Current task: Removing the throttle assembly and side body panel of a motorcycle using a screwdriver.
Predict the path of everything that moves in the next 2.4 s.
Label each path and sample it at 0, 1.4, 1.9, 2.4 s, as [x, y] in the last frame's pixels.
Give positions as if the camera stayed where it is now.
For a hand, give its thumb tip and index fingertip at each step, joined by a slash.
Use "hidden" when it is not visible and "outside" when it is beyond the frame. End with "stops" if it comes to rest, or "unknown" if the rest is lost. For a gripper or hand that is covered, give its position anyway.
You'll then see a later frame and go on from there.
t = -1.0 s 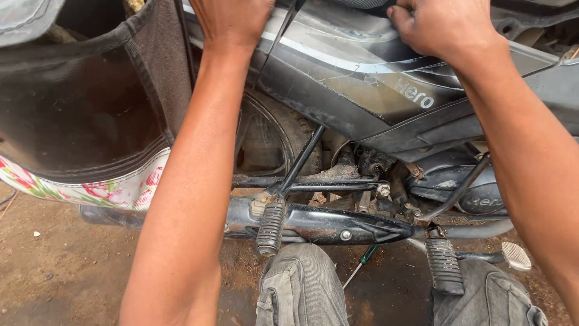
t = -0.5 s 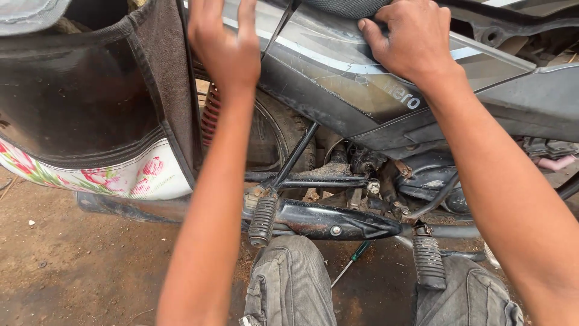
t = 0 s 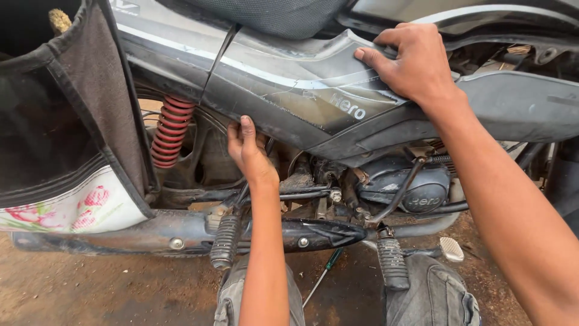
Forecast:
grey and black Hero side body panel: [369, 105] [415, 113] [389, 173] [407, 185]
right hand: [362, 55]/[379, 41] [378, 49]/[404, 42] [374, 113]/[384, 115] [405, 128]/[424, 138]

